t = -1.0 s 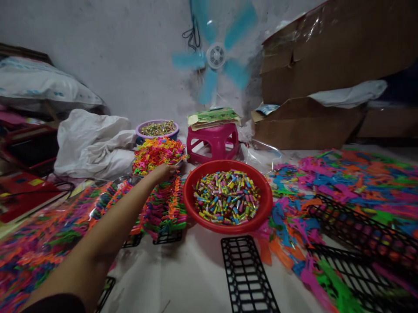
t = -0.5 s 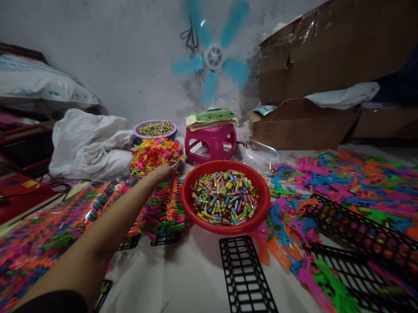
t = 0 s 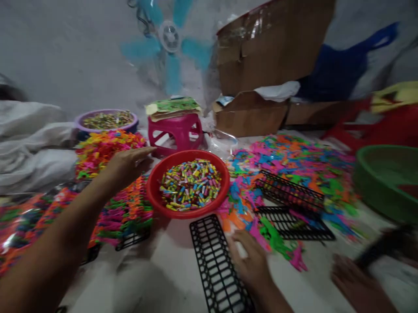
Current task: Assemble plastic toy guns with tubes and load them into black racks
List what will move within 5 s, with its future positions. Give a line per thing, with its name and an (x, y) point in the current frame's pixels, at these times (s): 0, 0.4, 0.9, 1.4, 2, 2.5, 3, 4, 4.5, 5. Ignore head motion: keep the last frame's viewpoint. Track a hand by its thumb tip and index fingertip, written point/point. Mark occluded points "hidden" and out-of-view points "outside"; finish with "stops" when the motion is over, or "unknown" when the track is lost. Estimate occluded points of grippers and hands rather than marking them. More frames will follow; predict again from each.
black plastic rack: (216, 263) (212, 274) (180, 301) outside outside stops
handful of colorful tubes: hidden hidden hidden hidden hidden (187, 194) (196, 310) outside outside outside
left hand: (149, 160)/(154, 149) outside/(225, 284) outside outside outside outside outside/(180, 295) outside/(180, 311) outside outside
right hand: (228, 240)/(224, 234) (227, 234)/(228, 220) (237, 268)/(228, 255) (221, 291)/(216, 283) (221, 214)/(219, 208) (184, 200)/(184, 195) (190, 295)/(189, 289) outside outside (210, 282)/(209, 274)

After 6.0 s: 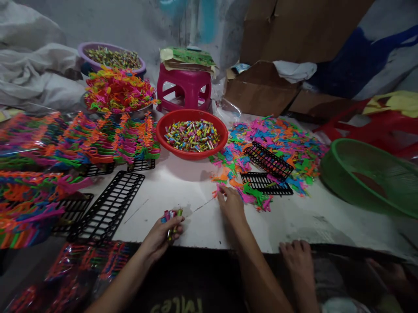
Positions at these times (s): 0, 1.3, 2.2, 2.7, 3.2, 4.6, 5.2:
handful of colorful tubes: (172, 221) (173, 225) (172, 209) (174, 214) (173, 220) (169, 217) (173, 220)
orange and pink toy gun: (221, 190) (195, 213) (191, 198) stops
orange and green toy gun: hidden (206, 190) (206, 189) (205, 208) (184, 225) (198, 217) (199, 216)
left hand: (183, 217)/(182, 216) (189, 223)/(185, 216) (184, 210)/(179, 205) (189, 212)/(188, 208) (188, 221)/(187, 225) (183, 213)/(180, 220) (188, 218)/(187, 215)
right hand: (217, 194)/(215, 191) (198, 211)/(200, 218) (208, 190)/(209, 184) (208, 195)/(208, 209) (197, 217)/(201, 215) (188, 230)/(189, 204) (200, 207)/(198, 215)

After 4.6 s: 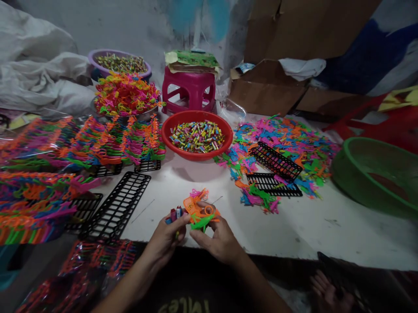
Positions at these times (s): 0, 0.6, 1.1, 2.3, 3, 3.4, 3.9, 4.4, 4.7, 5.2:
handful of colorful tubes: (175, 217) (179, 220) (181, 224) (185, 205) (186, 220) (190, 230) (174, 201) (181, 210) (176, 214) (178, 218)
orange and green toy gun: (204, 217) (205, 217) (204, 217) (194, 188) (194, 188) (194, 188) hidden hidden hidden hidden
pink and blue toy gun: hidden hidden hidden (234, 193) (207, 212) (203, 213) (190, 196) stops
green toy gun: hidden hidden hidden hidden (236, 191) (236, 191) (236, 190) (219, 196) (204, 208) (208, 209)
left hand: (190, 213)/(186, 220) (194, 218)/(193, 215) (196, 226)/(195, 223) (195, 205)/(196, 198) (198, 221)/(196, 210) (196, 227)/(201, 214) (177, 197)/(177, 193) (194, 208)/(194, 205) (197, 212)/(191, 209) (193, 210)/(196, 208)
right hand: (194, 230)/(195, 204) (206, 208)/(204, 215) (204, 210)/(204, 220) (224, 195)/(225, 201) (204, 209)/(203, 220) (203, 209)/(201, 218) (237, 193)/(246, 192) (224, 200)/(220, 193) (207, 211)/(208, 199) (205, 201)/(202, 202)

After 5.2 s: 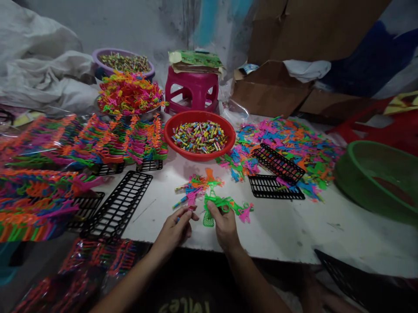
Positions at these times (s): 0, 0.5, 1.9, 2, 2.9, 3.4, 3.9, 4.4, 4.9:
handful of colorful tubes: (179, 219) (185, 223) (181, 226) (182, 226) (187, 225) (188, 226) (192, 222) hidden hidden
green toy gun: (210, 210) (210, 217) (193, 203) (193, 203) (193, 203) (193, 203) (193, 203) (193, 203) hidden
green and pink toy gun: (242, 211) (242, 211) (200, 229) (198, 234) (203, 213) (203, 215) (204, 215) (191, 189) (191, 189)
left hand: (194, 211)/(197, 209) (198, 217)/(200, 218) (194, 208)/(194, 214) (196, 212)/(197, 218) (190, 214)/(191, 211) (191, 214)/(195, 218) (196, 222)/(194, 222) (185, 208)/(177, 191) (190, 192)/(182, 178)
right hand: (207, 203)/(204, 203) (205, 208)/(199, 211) (217, 217)/(209, 205) (212, 235)/(203, 212) (202, 206)/(200, 205) (203, 208)/(202, 209) (202, 210)/(204, 214) (217, 187)/(217, 181) (245, 187)/(244, 182)

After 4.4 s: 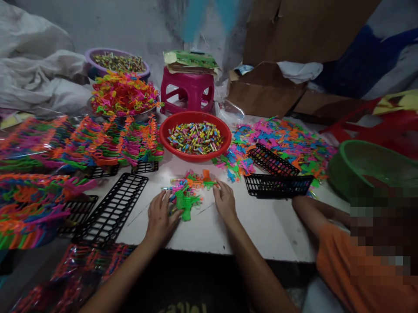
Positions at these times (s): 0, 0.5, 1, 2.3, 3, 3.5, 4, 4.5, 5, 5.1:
handful of colorful tubes: hidden hidden (200, 148) (185, 232) (189, 228) (178, 224) (185, 222) (183, 220) (185, 224) (185, 224)
orange and green toy gun: hidden (229, 188) hidden (232, 189) (232, 189) (221, 190) (213, 204) (195, 217) (202, 210) (201, 211)
left hand: (181, 209)/(173, 193) (186, 193)/(178, 179) (181, 192)/(176, 179) (184, 210)/(192, 213) (188, 220)/(192, 217) (188, 220)/(186, 221) (197, 222)/(193, 219) (195, 218)/(194, 217) (197, 224)/(193, 215) (196, 224)/(193, 216)
right hand: (213, 188)/(213, 181) (241, 186)/(240, 181) (195, 155)/(194, 152) (187, 235)/(182, 227) (189, 216)/(183, 207) (222, 200)/(221, 191) (216, 204)/(225, 205) (199, 218)/(203, 208) (204, 204)/(206, 207) (201, 207)/(202, 209)

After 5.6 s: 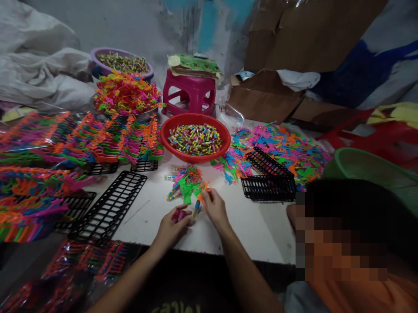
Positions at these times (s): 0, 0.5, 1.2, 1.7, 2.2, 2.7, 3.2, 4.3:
handful of colorful tubes: (179, 216) (172, 217) (171, 223) (160, 210) (193, 229) (192, 205) (179, 217) (177, 220)
blue toy gun piece: hidden (223, 207) (205, 222) hidden hidden hidden hidden hidden
blue and pink toy gun: hidden hidden hidden hidden (228, 191) (234, 198) (227, 204) (197, 211)
left hand: (191, 216)/(186, 208) (185, 216)/(180, 212) (185, 220)/(180, 214) (171, 208)/(168, 205) (197, 228)/(200, 223) (200, 206)/(200, 201) (191, 216)/(188, 212) (190, 219)/(187, 214)
right hand: (205, 189)/(205, 191) (223, 205)/(222, 200) (201, 213)/(202, 214) (240, 112)/(237, 114) (222, 194)/(228, 186) (245, 190)/(241, 188) (230, 203)/(233, 204) (194, 208)/(194, 212)

